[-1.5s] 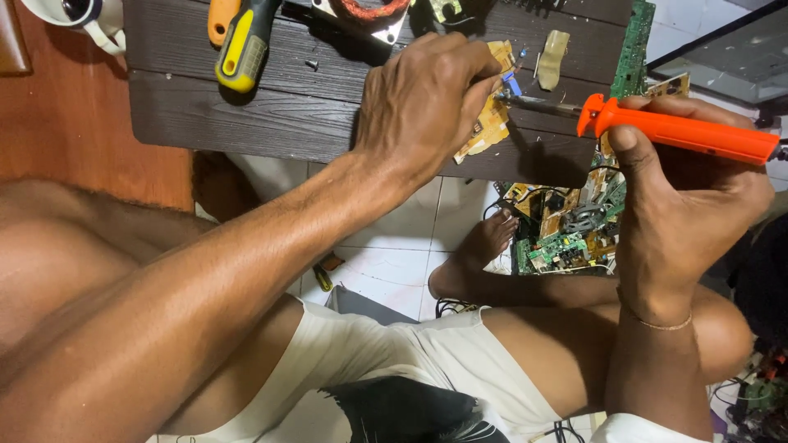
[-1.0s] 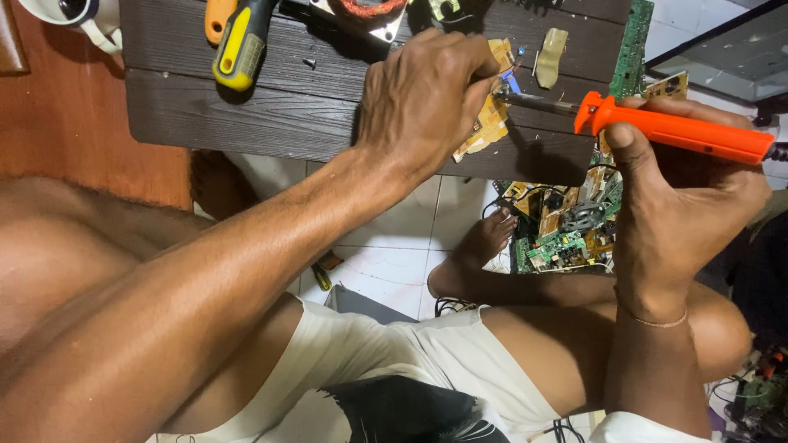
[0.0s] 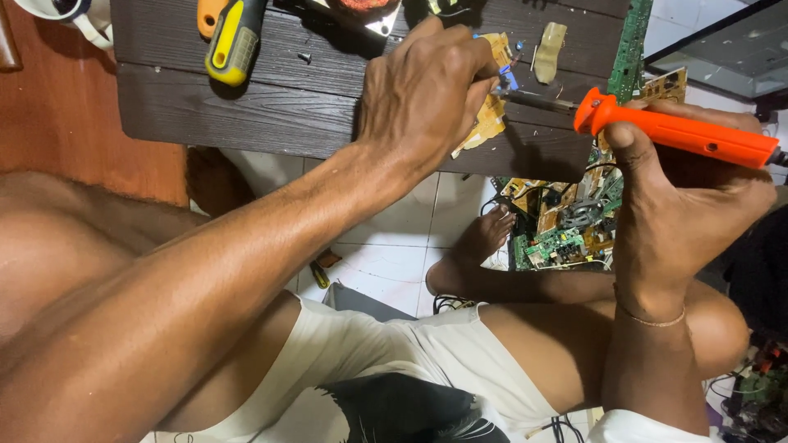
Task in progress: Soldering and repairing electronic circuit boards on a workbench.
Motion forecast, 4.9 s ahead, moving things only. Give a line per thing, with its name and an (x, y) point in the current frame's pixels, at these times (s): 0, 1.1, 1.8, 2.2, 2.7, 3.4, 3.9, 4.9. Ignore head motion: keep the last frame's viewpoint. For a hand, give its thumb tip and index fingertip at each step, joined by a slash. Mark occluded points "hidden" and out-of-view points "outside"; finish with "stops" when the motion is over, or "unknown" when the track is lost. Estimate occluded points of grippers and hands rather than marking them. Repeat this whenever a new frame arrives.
orange soldering iron: (646, 126) (631, 133) (601, 158) (593, 171) (594, 172) (599, 174) (590, 174) (599, 159)
left hand: (486, 80)/(483, 78) (487, 74)/(484, 60) (482, 71)/(480, 57) (486, 69)/(478, 64) (482, 67)/(476, 68) (489, 73)/(476, 67) (488, 73)/(477, 69) (495, 48)/(475, 55)
right hand: (614, 119)/(667, 113) (590, 136)/(661, 118) (569, 156)/(619, 148) (564, 171)/(606, 166) (565, 173)/(608, 166) (574, 171)/(616, 171) (566, 172)/(606, 169) (567, 156)/(619, 152)

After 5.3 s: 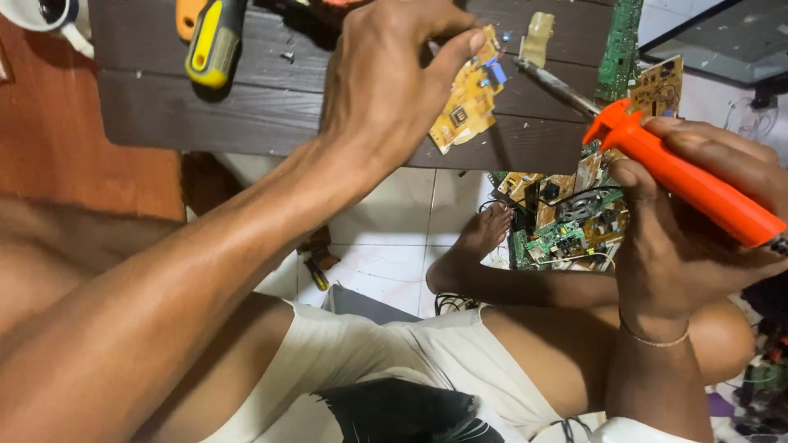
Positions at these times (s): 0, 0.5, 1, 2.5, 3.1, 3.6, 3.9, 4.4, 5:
orange soldering iron: (651, 153) (663, 169) (658, 176) (660, 142) (652, 149) (647, 143) (654, 143) (642, 130) (665, 95)
left hand: (472, 36)/(475, 25) (500, 59)/(503, 49) (477, 86)/(474, 75) (436, 70)/(443, 42) (422, 86)/(431, 56) (445, 84)/(453, 60) (447, 81)/(451, 63) (450, 49)/(463, 24) (450, 14)/(445, 4)
right hand: (632, 157)/(696, 141) (619, 174)/(699, 165) (618, 178)/(687, 172) (620, 148)/(695, 130) (643, 174)/(705, 143) (626, 150)/(696, 134) (621, 150)/(690, 137) (611, 134)/(683, 118) (638, 103)/(703, 82)

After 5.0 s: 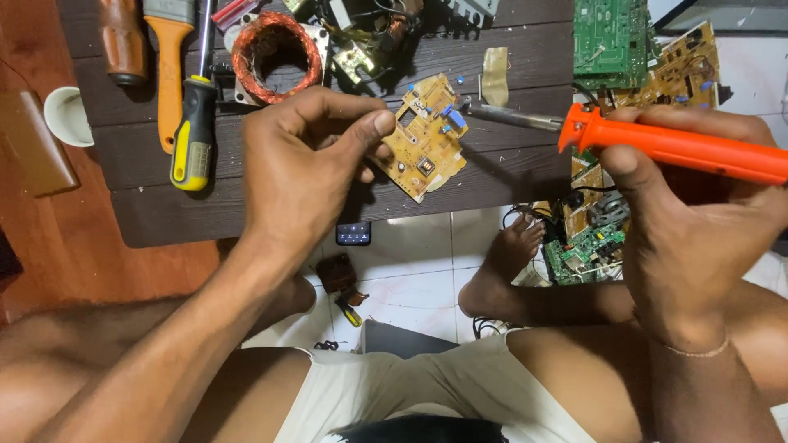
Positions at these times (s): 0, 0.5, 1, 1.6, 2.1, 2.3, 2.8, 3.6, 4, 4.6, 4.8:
orange soldering iron: (630, 139) (583, 99) (575, 87) (576, 86) (587, 88) (584, 93) (591, 94) (590, 101) (593, 101) (584, 103) (583, 102)
left hand: (390, 124)/(384, 116) (374, 104)/(375, 96) (372, 99)/(369, 95) (377, 95)/(376, 94) (378, 104)/(373, 92) (383, 106)/(378, 93) (385, 100)/(383, 91) (390, 120)/(388, 105) (386, 122)/(386, 114) stops
right hand: (604, 152)/(669, 119) (551, 111)/(607, 79) (559, 87)/(594, 73) (564, 89)/(593, 72) (575, 94)/(602, 72) (575, 100)/(601, 75) (577, 102)/(608, 80) (580, 109)/(605, 84) (580, 110)/(611, 85) (573, 110)/(598, 85) (575, 108)/(599, 87)

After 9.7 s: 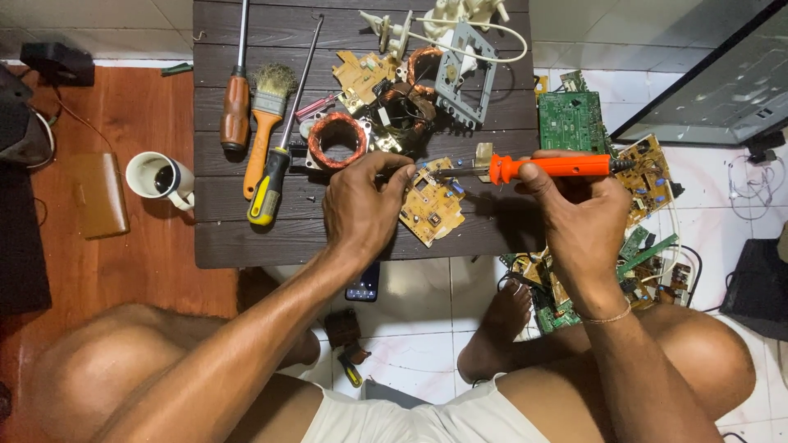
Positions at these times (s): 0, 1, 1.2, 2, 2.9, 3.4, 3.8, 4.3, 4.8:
right hand: (522, 167)/(536, 160) (523, 167)/(536, 164) (523, 169)/(537, 165) (523, 162)/(537, 161) (524, 143)/(539, 161) stops

